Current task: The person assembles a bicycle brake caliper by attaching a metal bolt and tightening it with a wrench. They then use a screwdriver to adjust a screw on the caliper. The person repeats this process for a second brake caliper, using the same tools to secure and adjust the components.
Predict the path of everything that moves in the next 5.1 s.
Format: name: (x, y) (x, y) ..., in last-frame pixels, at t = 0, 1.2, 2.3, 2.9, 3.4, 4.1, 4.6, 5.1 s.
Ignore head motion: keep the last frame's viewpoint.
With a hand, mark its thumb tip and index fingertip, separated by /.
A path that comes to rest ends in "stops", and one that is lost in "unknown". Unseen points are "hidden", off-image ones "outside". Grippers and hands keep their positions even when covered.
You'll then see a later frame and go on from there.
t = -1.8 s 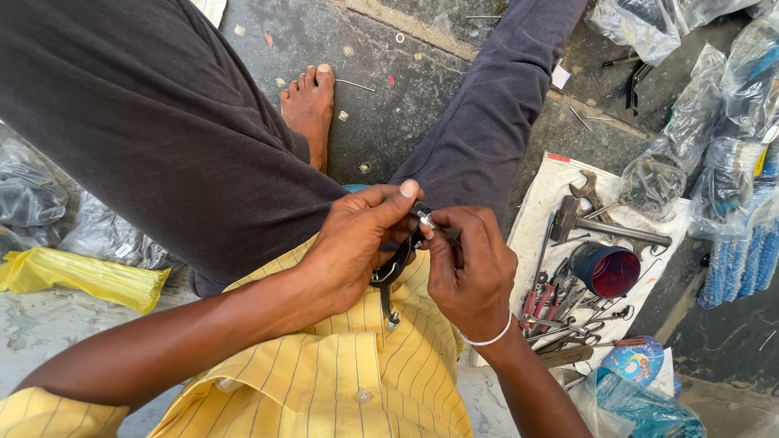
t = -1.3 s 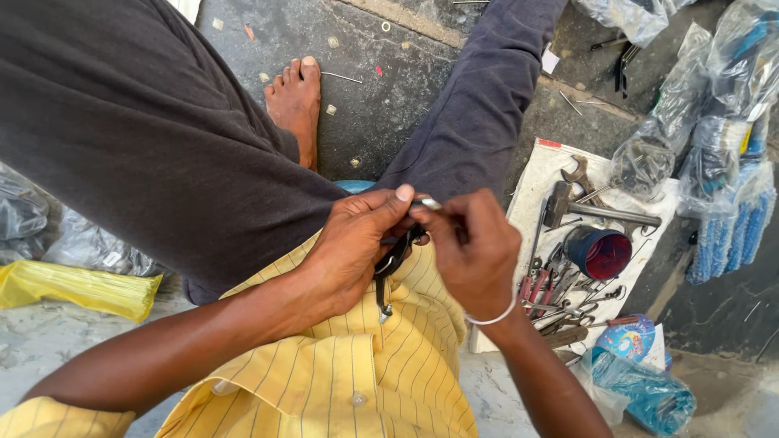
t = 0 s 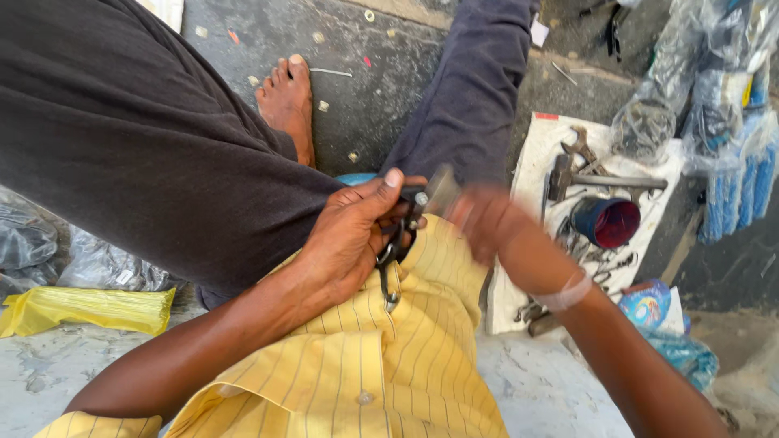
black brake caliper: (397, 243) (403, 236) (409, 231) (413, 232) (405, 227) (389, 224) (438, 253) (434, 242)
small silver wrench: (444, 195) (442, 184) (449, 207) (456, 182) (456, 192) (488, 202) (484, 230) (467, 233)
left hand: (397, 173)/(423, 187) (412, 173)/(430, 200) (413, 169)/(436, 184) (425, 173)/(439, 193) (418, 176)/(427, 194) (378, 129)/(394, 130) (455, 204)/(460, 234) (454, 198)/(450, 231)
right hand: (452, 234)/(445, 253) (473, 181)/(451, 167) (460, 215)/(455, 209) (493, 199)/(482, 176) (445, 200)/(465, 177) (468, 220)/(465, 230) (501, 248)/(483, 246) (489, 249)/(477, 228)

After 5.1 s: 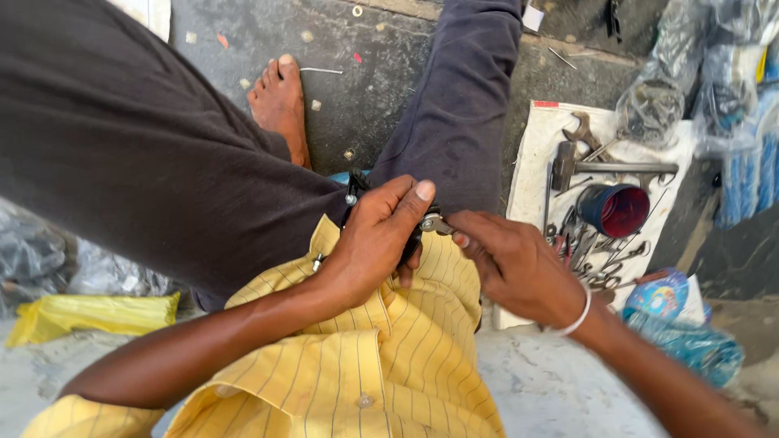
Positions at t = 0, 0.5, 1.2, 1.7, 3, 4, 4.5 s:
black brake caliper: (408, 237) (390, 233) (395, 232) (398, 233) (399, 237) (401, 233) (405, 233)
small silver wrench: (443, 226) (409, 218) (420, 209) (422, 212) (418, 227) (424, 222) (453, 200)
left hand: (423, 192)/(424, 225) (390, 173)/(408, 199) (383, 170)/(418, 197) (396, 179)/(421, 197) (401, 182)/(419, 204) (401, 180)/(415, 206) (406, 178)/(419, 208)
right hand: (466, 240)/(453, 220) (411, 219)/(425, 197) (436, 215)/(436, 198) (421, 221)/(424, 204) (417, 221)/(426, 209) (427, 218)/(430, 211) (499, 198)/(469, 181)

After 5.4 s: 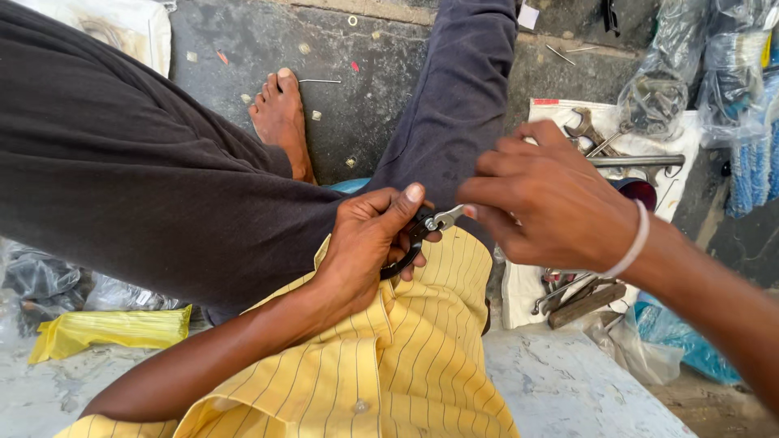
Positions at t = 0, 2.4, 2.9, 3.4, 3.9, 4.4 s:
black brake caliper: (411, 241) (53, 245) (69, 131) (61, 118) outside hidden
small silver wrench: (453, 215) (567, 96) hidden hidden hidden hidden
left hand: (413, 189)/(426, 221) (13, 258)/(18, 256) (88, 139)/(54, 172) (73, 148)/(50, 140) outside (143, 182)/(123, 180)
right hand: (475, 219)/(472, 207) outside outside outside outside (563, 179)/(565, 174)

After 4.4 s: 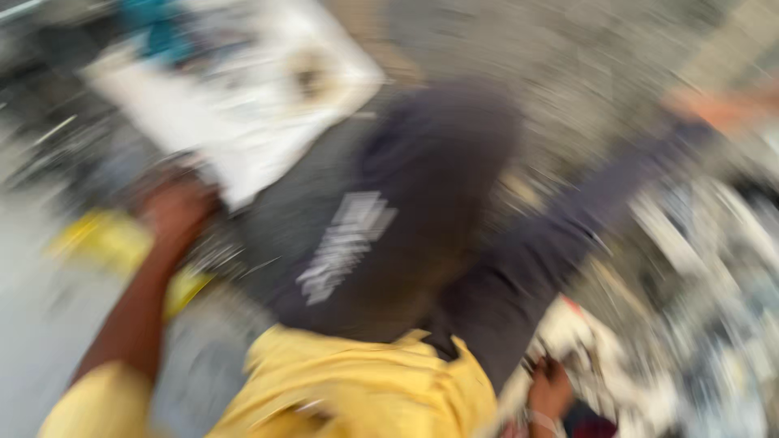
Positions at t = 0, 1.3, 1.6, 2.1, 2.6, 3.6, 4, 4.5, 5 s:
clear plastic bag of dark parts: (585, 190) (585, 190) (585, 190) (585, 190) (725, 139) (679, 96) (659, 91) (702, 104) (672, 116)
black metal kickstand: hidden (659, 220) (622, 191) (555, 232) (621, 220) stops
left hand: (220, 167)/(205, 157) (516, 122)/(517, 90) (546, 114)/(542, 87) (626, 138)/(643, 114) (598, 145)/(595, 133) (555, 90)/(552, 85) (557, 68)/(549, 53) (615, 97)/(617, 100) (605, 85)/(604, 90)
right hand: (541, 353)/(542, 350) (640, 242)/(632, 236) (594, 227)/(583, 231) (537, 282)/(527, 282) (570, 173)/(591, 160) (602, 131)/(604, 134) (581, 162)/(582, 165) (588, 162)/(592, 154) (580, 157)/(585, 147)

